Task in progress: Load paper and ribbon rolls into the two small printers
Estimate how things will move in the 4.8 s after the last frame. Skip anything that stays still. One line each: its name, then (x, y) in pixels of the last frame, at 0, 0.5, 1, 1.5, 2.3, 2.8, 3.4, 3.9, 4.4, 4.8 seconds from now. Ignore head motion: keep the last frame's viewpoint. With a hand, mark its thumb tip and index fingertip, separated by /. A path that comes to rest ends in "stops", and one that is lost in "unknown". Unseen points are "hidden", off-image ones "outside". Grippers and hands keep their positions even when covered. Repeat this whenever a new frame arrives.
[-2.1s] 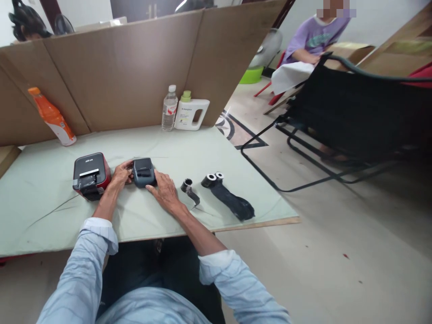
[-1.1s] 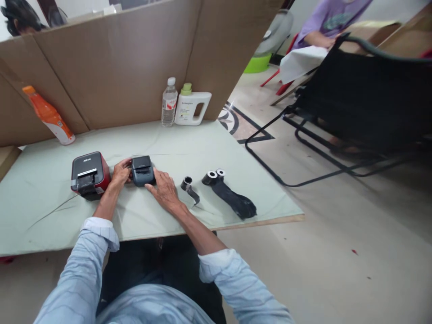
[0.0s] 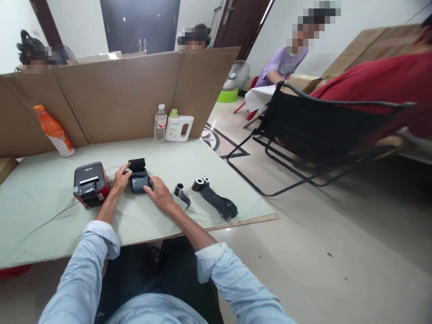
small dark blue printer: (140, 180) (142, 172) stops
small black roll with short tail: (180, 191) (180, 191) (180, 191) (180, 191) (180, 191) (180, 191) (180, 191) (185, 185) (188, 185) (176, 159)
white paper roll with short gray tail: (139, 175) (140, 174) (139, 172) (138, 171) (139, 170) (164, 170) (177, 191) (185, 194) (182, 189) (182, 189)
left hand: (132, 172)/(133, 165) (138, 174)/(138, 170) (136, 172)/(138, 172) (135, 170)/(137, 173) (134, 172)/(136, 172) (159, 177)/(159, 178) (168, 189)/(178, 184) (179, 186)/(183, 182) (181, 185)/(185, 184) (169, 163)/(168, 162)
right hand: (145, 187)/(146, 174) (146, 178)/(144, 168) (144, 173)/(142, 163) (140, 170)/(136, 168) (136, 163)/(134, 165) (165, 163)/(163, 165) (184, 204)/(180, 205) (187, 199)/(181, 199) (195, 195)/(203, 181) (174, 198)/(180, 186)

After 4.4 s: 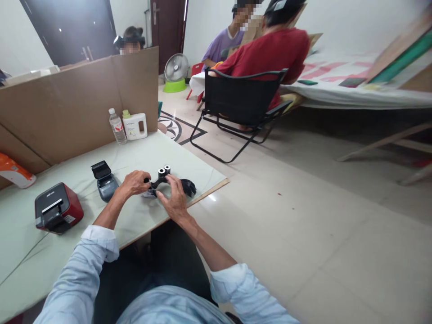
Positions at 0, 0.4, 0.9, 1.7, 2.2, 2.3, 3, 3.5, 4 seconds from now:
small dark blue printer: (107, 184) (107, 184) (107, 184) (107, 184) (111, 192) (112, 193) (110, 198) stops
small black roll with short tail: (151, 184) (131, 165) (138, 177) (99, 174) (105, 182) (102, 183) (104, 187) stops
left hand: (147, 184)/(152, 182) (129, 169)/(129, 167) (142, 179)/(138, 180) (103, 179)/(101, 177) (107, 186)/(107, 184) (106, 187)/(106, 185) (104, 192)/(105, 187) (105, 192)/(107, 188) (105, 192)/(107, 194)
right hand: (160, 190)/(163, 176) (144, 199)/(147, 186) (146, 188)/(144, 184) (123, 200)/(120, 191) (115, 199)/(114, 186) (115, 201)/(114, 187) (103, 186)/(100, 186) (105, 184)/(100, 185) (104, 187)/(99, 189)

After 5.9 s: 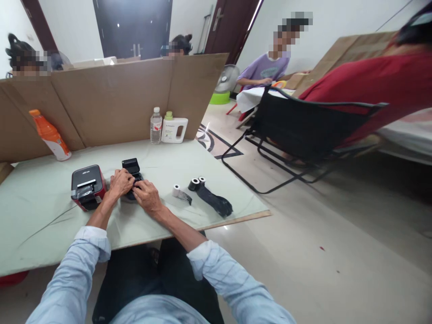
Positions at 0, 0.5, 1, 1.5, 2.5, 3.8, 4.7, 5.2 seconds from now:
small dark blue printer: (133, 184) (134, 183) (133, 185) (136, 187) (133, 172) (168, 168) stops
left hand: (132, 178)/(134, 183) (124, 168)/(123, 161) (126, 192)/(130, 179) (135, 200)/(130, 179) (134, 185)/(129, 160) (123, 189)/(124, 176) (97, 205)/(76, 185) (100, 206)/(78, 186)
right hand: (133, 192)/(131, 191) (134, 193)/(130, 190) (134, 195)/(131, 188) (139, 199)/(138, 176) (138, 195)/(143, 186) (142, 196)/(142, 192) (103, 206)/(100, 186) (103, 203)/(103, 185)

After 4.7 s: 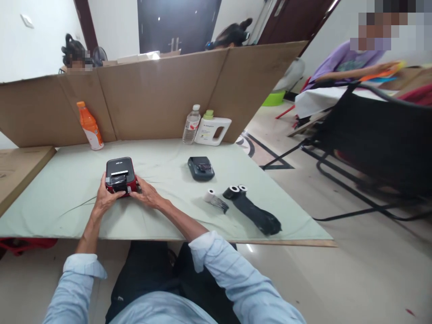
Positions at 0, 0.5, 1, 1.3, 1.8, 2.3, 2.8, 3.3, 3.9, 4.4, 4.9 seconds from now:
red and black printer: (121, 177) (123, 178) (142, 175) (158, 178) stops
white roll with long black strip: hidden hidden hidden hidden hidden hidden hidden (155, 179) (155, 179) (152, 170) (153, 170)
right hand: (130, 193)/(129, 174) (131, 191)/(132, 174) (150, 191)/(151, 175) (165, 193)/(166, 177) (161, 193)/(170, 171) (159, 193)/(169, 171) (160, 193)/(170, 171) (160, 193)/(169, 171) (162, 190)/(169, 168) (157, 163)/(152, 165) (156, 152)/(153, 157)

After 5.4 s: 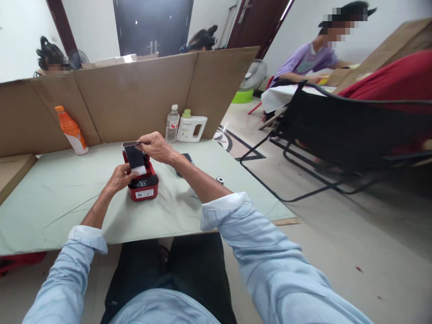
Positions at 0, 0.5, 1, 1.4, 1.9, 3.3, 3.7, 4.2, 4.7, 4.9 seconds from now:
white roll with long black strip: (138, 168) (136, 166) (142, 167) (135, 168) (118, 186) (207, 178) (231, 170) (232, 180) stops
left hand: (141, 173)/(140, 169) (137, 169)/(135, 168) (141, 169)/(141, 170) (131, 169)/(133, 169) (109, 189)/(116, 183) (202, 174)/(211, 176) (226, 165)/(237, 164) (228, 176)/(236, 176) (214, 169)/(223, 167) (194, 172)/(204, 170)
right hand: (135, 146)/(138, 152) (136, 143)/(140, 149) (145, 143)/(152, 150) (143, 149)/(146, 155) (134, 210)/(125, 206) (239, 222)/(230, 215) (267, 213)/(256, 211) (263, 216)/(256, 215) (252, 222)/(256, 211) (255, 224)/(268, 211)

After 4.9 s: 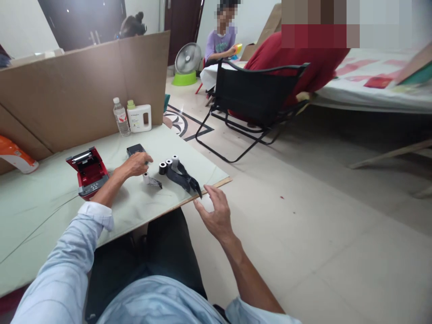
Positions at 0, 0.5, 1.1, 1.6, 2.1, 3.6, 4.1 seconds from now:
black ribbon roll with long tail: (163, 167) (163, 167) (164, 166) (164, 169) (144, 174) (85, 193) (82, 194)
left hand: (144, 167)/(153, 163) (143, 179)/(150, 172) (162, 169)/(165, 162) (159, 172)/(167, 165) (140, 177)/(147, 171) (78, 195)/(83, 188) (74, 198)/(79, 191)
right hand: (196, 199)/(202, 185) (169, 195)/(165, 189) (179, 192)/(175, 186) (177, 186)/(178, 175) (171, 190)/(170, 191) (99, 210)/(85, 209) (95, 215)/(81, 212)

